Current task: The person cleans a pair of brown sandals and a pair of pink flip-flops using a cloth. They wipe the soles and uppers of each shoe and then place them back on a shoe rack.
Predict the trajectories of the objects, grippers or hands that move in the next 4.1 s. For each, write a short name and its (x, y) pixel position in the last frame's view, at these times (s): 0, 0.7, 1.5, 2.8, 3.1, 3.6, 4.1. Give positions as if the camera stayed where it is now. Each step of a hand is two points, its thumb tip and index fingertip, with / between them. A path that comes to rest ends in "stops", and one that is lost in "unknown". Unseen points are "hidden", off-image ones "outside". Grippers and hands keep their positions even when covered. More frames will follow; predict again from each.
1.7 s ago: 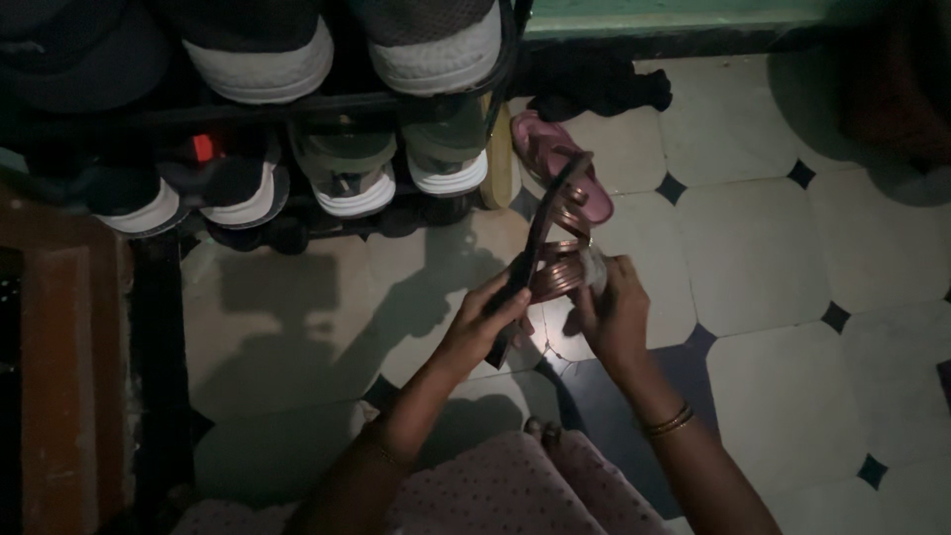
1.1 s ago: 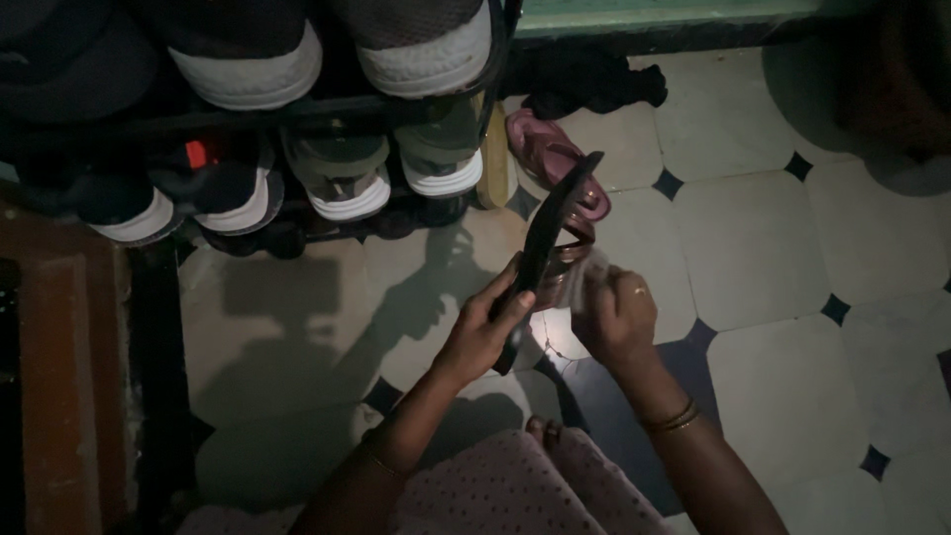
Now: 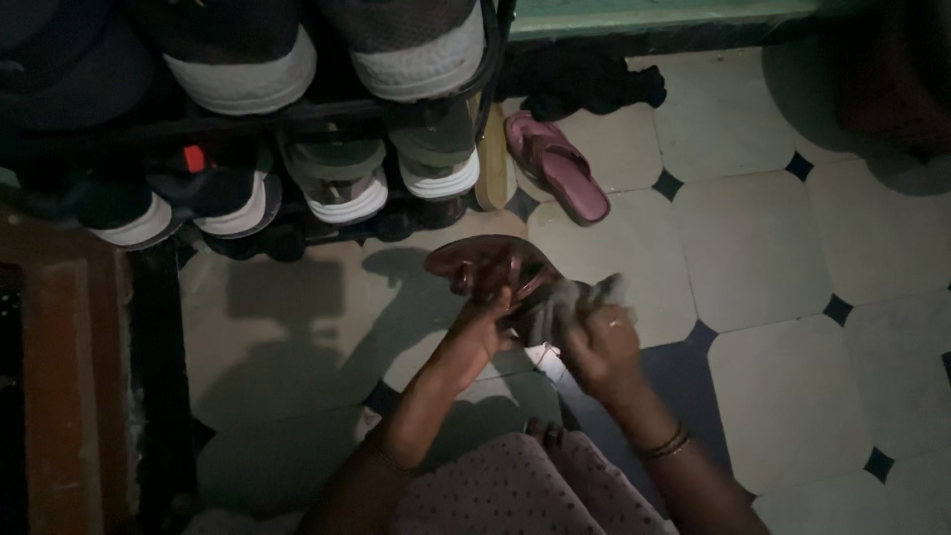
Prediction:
brown strappy sandal: (505, 278) (493, 276) (359, 199) (153, 195) (313, 213) (388, 228) (201, 175)
grey cleaning cloth: (572, 305) (581, 289) (460, 271) (254, 388) (290, 457) (290, 416) (289, 380)
left hand: (504, 292)/(527, 276) (487, 285)/(487, 256) (328, 269)/(417, 218) (64, 287)/(246, 237) (227, 325)/(328, 249) (310, 298)/(343, 290) (134, 283)/(238, 226)
right hand: (566, 327)/(561, 306) (582, 301)/(587, 268) (481, 304)/(495, 222) outside/(246, 415) (250, 524)/(309, 332) (261, 409)/(312, 290) (337, 448)/(255, 444)

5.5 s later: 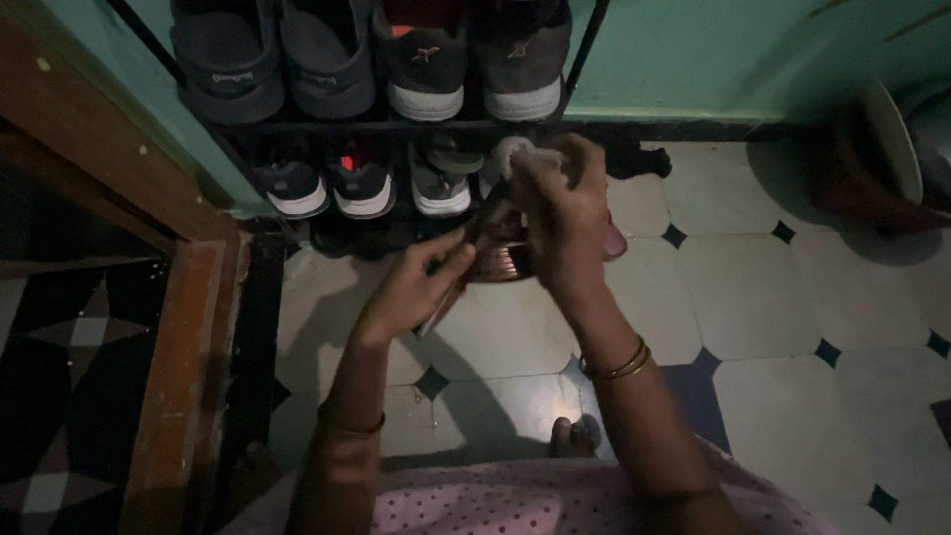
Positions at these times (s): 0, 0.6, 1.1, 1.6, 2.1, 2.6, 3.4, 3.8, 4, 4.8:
brown strappy sandal: (487, 245) (474, 256) (463, 236) (463, 252) (427, 197) (346, 174) (369, 109) outside outside outside
grey cleaning cloth: (520, 160) (531, 160) (535, 182) (524, 148) (475, 212) (431, 270) (453, 224) (554, 46) (546, 33) (217, 64)
left hand: (470, 248)/(482, 235) (432, 247)/(472, 268) (417, 245)/(469, 259) (421, 253)/(472, 265) (390, 233)/(445, 227) (339, 219)/(380, 194) (407, 232)/(380, 175) (360, 122)/(308, 57) outside outside
right hand: (517, 181)/(520, 153) (541, 177)/(537, 155) (542, 193)/(533, 183) (539, 176)/(535, 153) (481, 218)/(483, 217) (409, 295)/(414, 234) (470, 255)/(425, 201) (536, 60)/outside (538, 41)/outside (231, 70)/outside

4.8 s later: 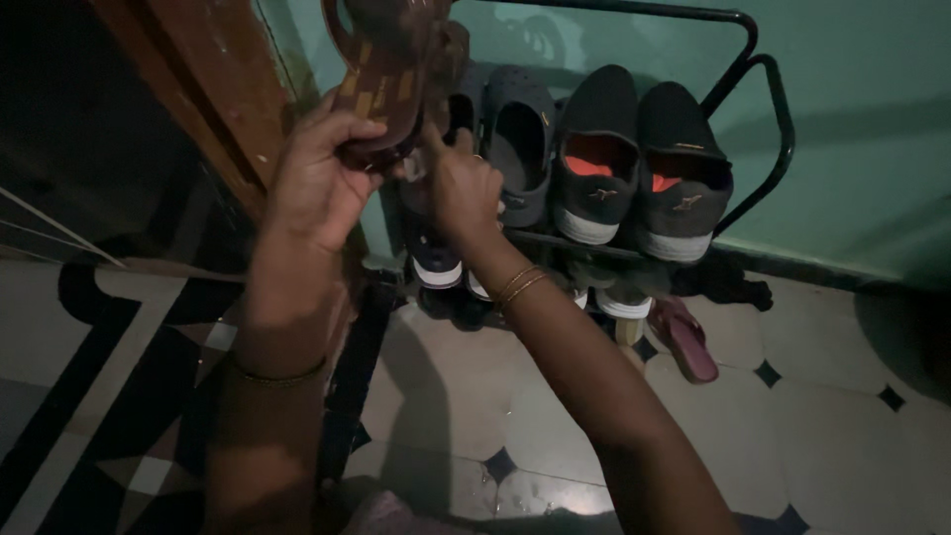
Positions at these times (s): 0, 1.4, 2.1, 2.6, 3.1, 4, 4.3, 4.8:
brown strappy sandal: (386, 59) (422, 79) (431, 82) (424, 79) (440, 79) (428, 69) (425, 69) (438, 83)
brown strappy sandal: (443, 71) (518, 75) (509, 81) (498, 90) (516, 85) (500, 83) (495, 90) (513, 82)
grey cleaning cloth: (416, 169) (518, 177) (498, 182) (494, 182) (503, 184) (506, 185) (503, 178) (525, 171)
left hand: (366, 121)/(380, 87) (467, 169)/(422, 90) (411, 165)/(415, 115) (427, 170)/(429, 117) (426, 172)/(455, 137) (448, 161)/(441, 106) (438, 153)/(441, 106) (448, 188)/(455, 144)
right hand: (423, 173)/(424, 108) (509, 167)/(523, 127) (498, 187)/(502, 140) (506, 197)/(501, 139) (510, 196)/(508, 151) (520, 195)/(511, 129) (513, 188)/(508, 133) (520, 180)/(535, 147)

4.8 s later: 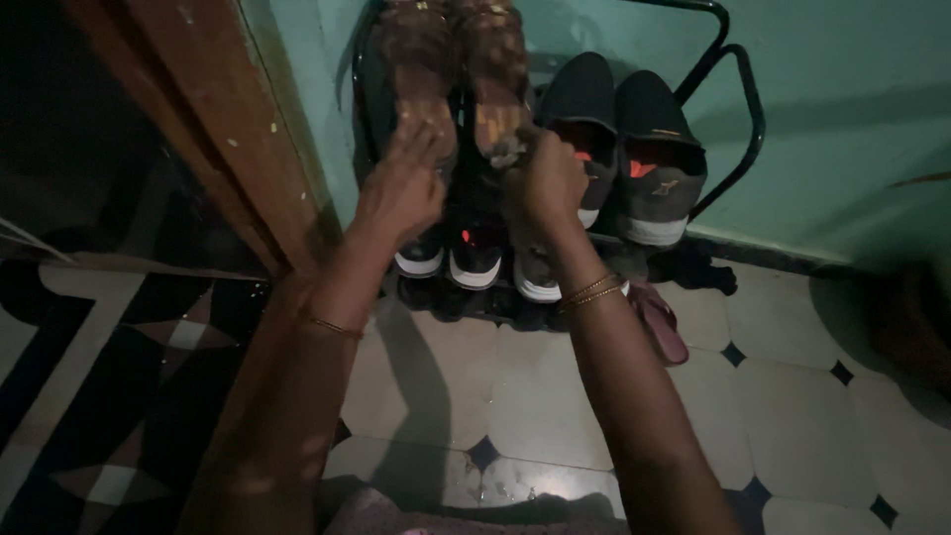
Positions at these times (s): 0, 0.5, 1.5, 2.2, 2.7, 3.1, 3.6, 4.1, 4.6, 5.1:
brown strappy sandal: (421, 67) (420, 68) (418, 60) (437, 63) (432, 66) (425, 68) (430, 56) (335, 129) stops
brown strappy sandal: (495, 68) (500, 61) (498, 54) (520, 76) (517, 59) (507, 66) (483, 139) stops
grey cleaning cloth: (508, 158) (480, 163) (477, 139) (425, 153) (505, 157) (501, 162) (679, 199) (685, 339) (630, 362) (617, 380)
pink flip-flop: (658, 324) (658, 324) (658, 324) (658, 324) (658, 324) (658, 324) (658, 324) (658, 324) (669, 297) (675, 313)
left hand: (431, 174)/(438, 130) (448, 172)/(441, 122) (433, 157)/(431, 125) (417, 124)/(401, 88) (407, 138)/(389, 79) (413, 124)/(385, 82) (440, 132)/(408, 71) (533, 340)/(545, 304) (574, 369)/(569, 322) (570, 399)/(566, 366)
right hand: (503, 166)/(518, 134) (487, 172)/(486, 138) (476, 137)/(478, 104) (438, 153)/(435, 125) (506, 143)/(555, 82) (502, 148)/(555, 78) (688, 191)/(693, 159) (692, 300)/(691, 313) (613, 343)/(615, 308) (603, 372)/(610, 340)

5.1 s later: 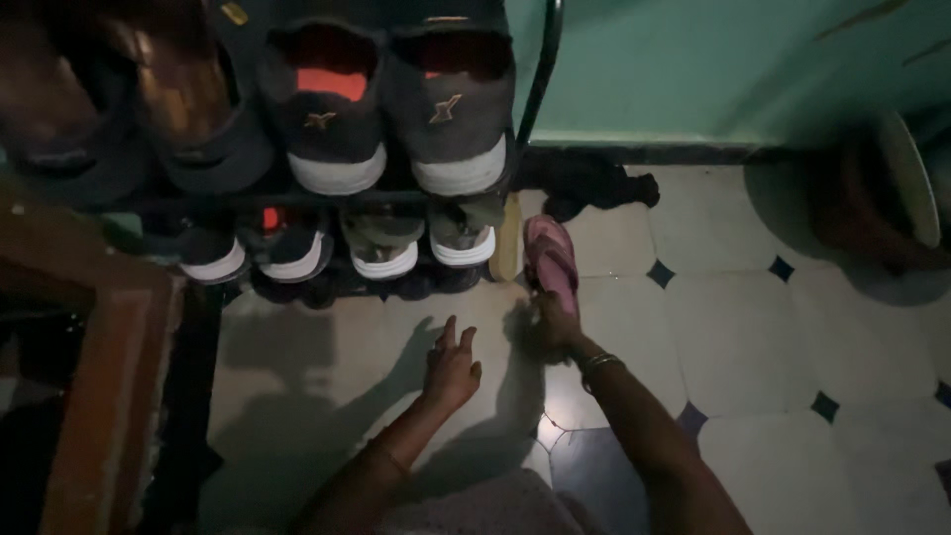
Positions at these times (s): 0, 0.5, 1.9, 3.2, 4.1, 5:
grey cleaning cloth: (541, 330) (512, 377) (508, 304) (528, 286) (540, 297) (550, 315)
pink flip-flop: (551, 265) (536, 309) (502, 327) (510, 323) (520, 332) (518, 325)
left hand: (478, 367)/(471, 330) (464, 377)/(466, 342) (474, 380)/(479, 352) (479, 391)/(480, 350) (477, 373)/(486, 351) (475, 370)/(481, 356)
right hand: (524, 324)/(530, 286) (517, 396)/(507, 335) (508, 305)/(513, 293) (536, 283)/(529, 265) (554, 306)/(555, 299) (555, 311)/(559, 303)

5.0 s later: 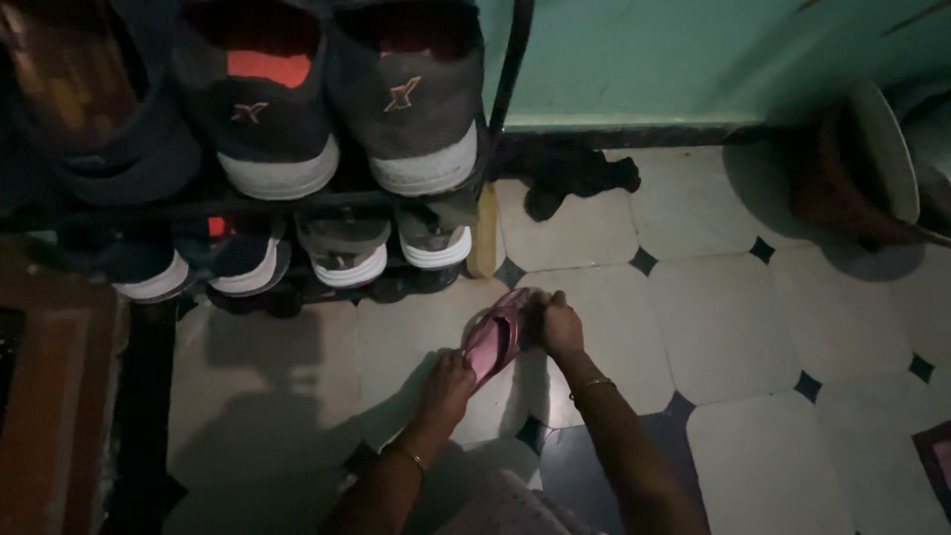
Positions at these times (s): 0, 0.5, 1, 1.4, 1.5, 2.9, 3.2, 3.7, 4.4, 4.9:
grey cleaning cloth: (533, 315) (514, 303) (518, 377) (525, 355) (517, 378) (533, 321) (516, 295) (515, 298) (517, 354) (545, 372)
pink flip-flop: (496, 336) (494, 341) (502, 335) (500, 337) (502, 334) (498, 333) (496, 336) (493, 334) (484, 344) (506, 355)
left hand: (458, 380)/(463, 364) (457, 382)/(462, 358) (464, 380)/(467, 361) (461, 383)/(466, 357) (460, 383)/(466, 358) (459, 389)/(464, 354) (461, 396)/(464, 354) (459, 395)/(461, 356) (482, 421)/(461, 337) (486, 433)/(455, 328)
right hand: (539, 310)/(542, 302) (526, 305)/(522, 283) (517, 355)/(523, 353) (521, 350)/(533, 324) (520, 361)/(526, 337) (535, 303)/(533, 298) (523, 288)/(520, 279) (524, 300)/(524, 291) (518, 356)/(510, 333) (546, 364)/(525, 332)

